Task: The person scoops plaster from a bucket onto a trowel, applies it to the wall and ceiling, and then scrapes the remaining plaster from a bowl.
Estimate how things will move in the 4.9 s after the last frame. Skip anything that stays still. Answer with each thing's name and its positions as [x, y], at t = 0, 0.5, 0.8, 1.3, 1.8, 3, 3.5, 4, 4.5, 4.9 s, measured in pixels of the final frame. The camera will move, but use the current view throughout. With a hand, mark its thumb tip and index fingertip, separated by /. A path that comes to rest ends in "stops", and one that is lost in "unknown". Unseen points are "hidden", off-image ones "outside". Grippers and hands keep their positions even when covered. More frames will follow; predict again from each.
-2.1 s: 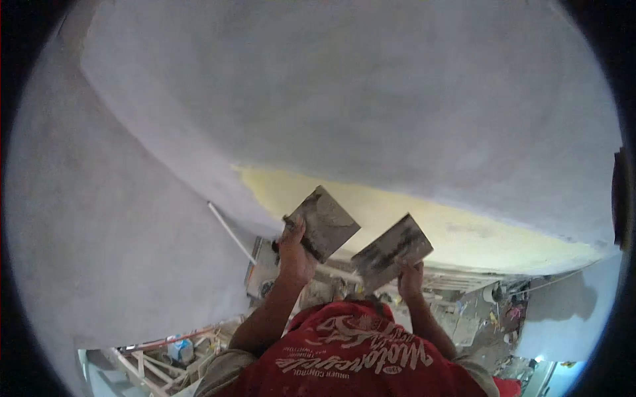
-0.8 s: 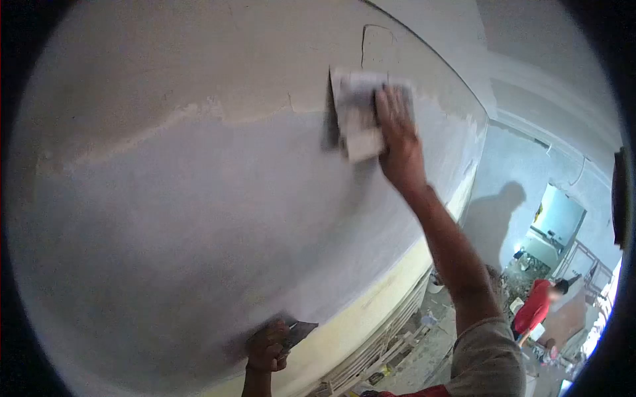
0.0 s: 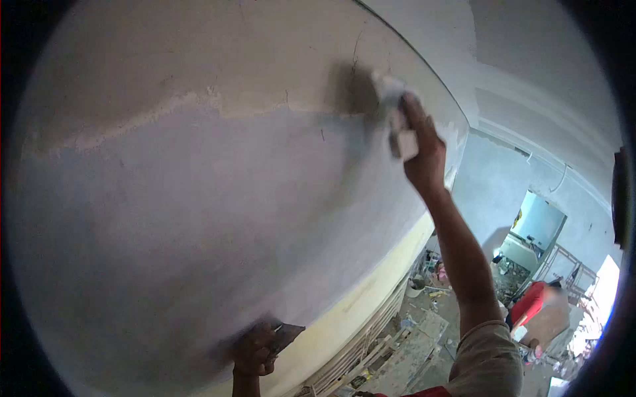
wide plastering trowel: [396, 112] [394, 57] [386, 75] [393, 229] [376, 322] [386, 335] [431, 130] [390, 152] [384, 155] [393, 83]
small square metal scraper: [284, 336] [283, 340] [285, 338] [312, 321] [342, 320] [363, 329] [299, 325] stops
left hand: [272, 347]/[267, 346] [272, 351]/[268, 346] [272, 353]/[270, 345] [286, 322]/[283, 313] [330, 315]/[333, 309] [362, 349]/[364, 338] [288, 327]/[285, 324] [284, 333]/[281, 330] stops
right hand: [409, 136]/[405, 96] [407, 78]/[405, 48] [400, 97]/[398, 63] [387, 241]/[392, 209] [380, 327]/[372, 308] [394, 327]/[382, 327] [425, 149]/[430, 139] [392, 160]/[395, 135] [389, 160]/[388, 136] [405, 105]/[404, 76]

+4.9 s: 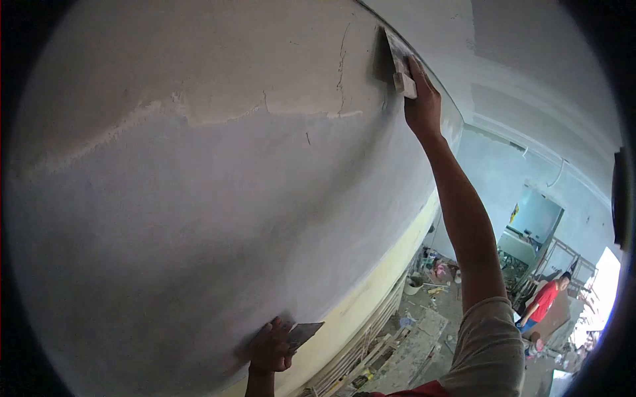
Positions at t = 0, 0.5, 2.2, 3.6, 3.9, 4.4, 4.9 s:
wide plastering trowel: [400, 62] [395, 71] [437, 110] [405, 87] [392, 48] [377, 145] [381, 361]
small square metal scraper: [303, 333] [305, 336] [311, 334] [313, 334] [313, 333] [315, 332] [328, 341]
left hand: [289, 344]/[286, 339] [289, 346]/[288, 338] [297, 344]/[294, 334] [299, 343]/[295, 339] [299, 342]/[294, 337] [302, 343]/[296, 338] [321, 340]/[328, 326]
right hand: [413, 85]/[412, 54] [402, 95]/[403, 59] [441, 121]/[446, 95] [414, 112]/[420, 74] [405, 73]/[413, 35] [393, 158]/[392, 121] [388, 375]/[377, 364]

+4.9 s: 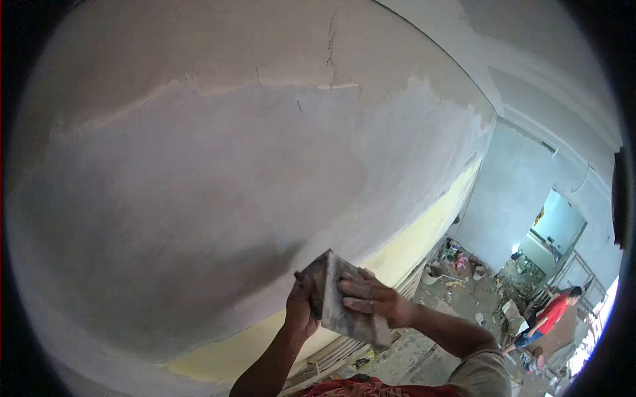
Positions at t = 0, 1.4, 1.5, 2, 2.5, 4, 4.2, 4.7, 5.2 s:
wide plastering trowel: [353, 300] [333, 8] [332, 9] [320, 93] [326, 297] [360, 61] [356, 32] [341, 116] [396, 60]
small square metal scraper: [314, 278] [268, 279] [266, 280] [269, 280] [286, 273] [247, 265] stops
left hand: [307, 275]/[317, 266] [248, 286]/[247, 289] [247, 287]/[247, 290] [247, 288]/[251, 285] [276, 281]/[293, 269] [229, 278]/[221, 265] [234, 282]/[226, 270] stops
right hand: [360, 319]/[346, 297] [349, 29]/outside [348, 26]/outside [341, 110]/[327, 68] [336, 314]/[318, 301] [376, 78]/[369, 42] [374, 49]/[366, 14] [356, 126]/[347, 94] [412, 81]/[405, 46]

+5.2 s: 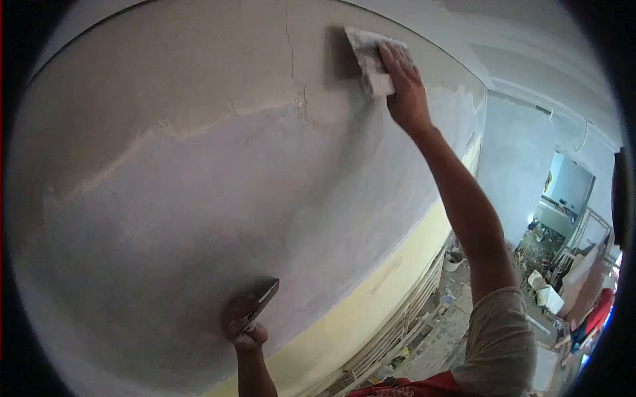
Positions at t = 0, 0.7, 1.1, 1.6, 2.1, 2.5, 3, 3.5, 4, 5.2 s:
wide plastering trowel: [376, 60] [381, 157] [390, 277] [420, 187] [408, 49] [403, 47] [409, 117] [391, 37] [401, 141] [486, 356]
small square metal scraper: [262, 303] [252, 297] [334, 284] [313, 285] [293, 271] [293, 275] [296, 278] [296, 276] [294, 279] [468, 350]
left hand: [252, 323]/[242, 317] [248, 313]/[232, 299] [323, 280]/[330, 264] [288, 298]/[281, 281] [281, 293]/[271, 283] [280, 294]/[271, 285] [286, 296]/[275, 287] [288, 293]/[278, 286] [281, 294]/[271, 283] [470, 342]/[467, 332]
right hand: [397, 79]/[382, 43] [394, 170]/[386, 142] [395, 292]/[381, 282] [419, 199]/[411, 180] [420, 60]/[416, 37] [413, 59]/[409, 35] [417, 130]/[416, 103] [403, 50]/[399, 24] [412, 152]/[402, 127] [492, 359]/[487, 358]

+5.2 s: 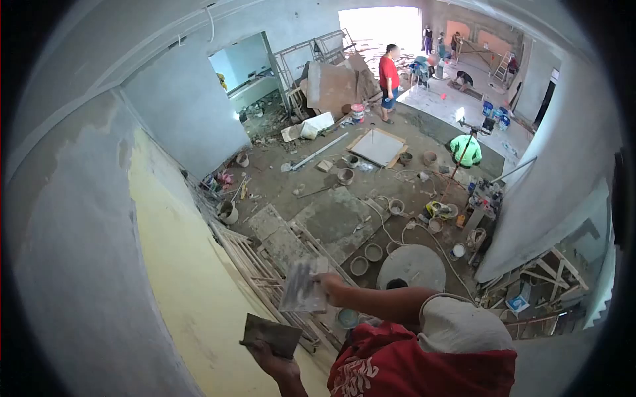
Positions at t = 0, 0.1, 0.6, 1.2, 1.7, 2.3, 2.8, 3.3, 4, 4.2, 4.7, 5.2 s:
wide plastering trowel: [304, 284] [308, 289] [302, 274] [335, 289] [294, 314] [309, 303] [329, 297] [386, 284] [341, 232] [342, 225] [355, 233] [296, 173]
small square metal scraper: [272, 335] [252, 326] [258, 324] [266, 322] [264, 339] [238, 387] [228, 388] [232, 372] hidden hidden hidden hidden
left hand: [260, 340]/[252, 326] [240, 334]/[230, 329] [300, 323]/[295, 316] [254, 329]/[252, 314] [251, 345]/[259, 346] [227, 392]/[233, 392] [218, 393]/[222, 394] [220, 372]/[217, 370] [194, 287]/[188, 288] [197, 268]/[192, 269] [201, 236]/[198, 237] [195, 228]/[193, 231]
right hand: [310, 277]/[307, 282] [311, 275]/[309, 280] [314, 263]/[304, 256] [354, 294]/[341, 288] [307, 321]/[295, 316] [311, 290]/[311, 288] [330, 288]/[329, 284] [384, 279]/[392, 274] [343, 232]/[348, 229] [346, 228]/[350, 224] [358, 237]/[363, 236] [297, 175]/[301, 172]

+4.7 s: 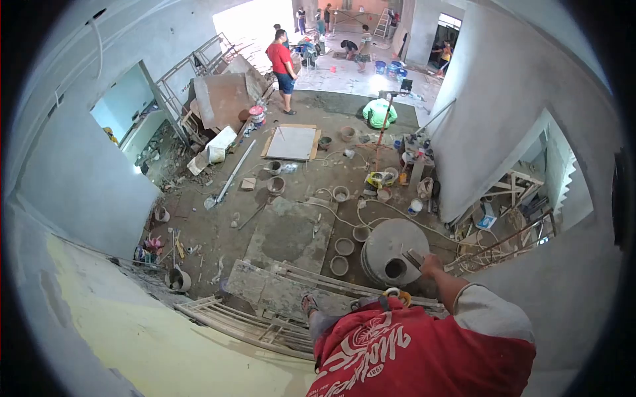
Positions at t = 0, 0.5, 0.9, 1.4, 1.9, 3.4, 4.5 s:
wide plastering trowel: [414, 260] [329, 235] [341, 248] [390, 233] [355, 225] [372, 299] [380, 271]
small square metal scraper: hidden hidden [244, 276] [365, 225] [336, 193] [316, 255] [341, 242]
left hand: [247, 372]/[240, 373] [221, 362]/[218, 364] [240, 269]/[237, 266] [361, 212]/[362, 211] [327, 188]/[332, 188] [319, 250]/[315, 250] [343, 234]/[341, 237]
right hand: [422, 262]/[423, 258] [334, 237]/[336, 230] [352, 236]/[345, 238] [399, 230]/[393, 230] [366, 231]/[365, 225] [378, 291]/[380, 293] [382, 270]/[389, 270]

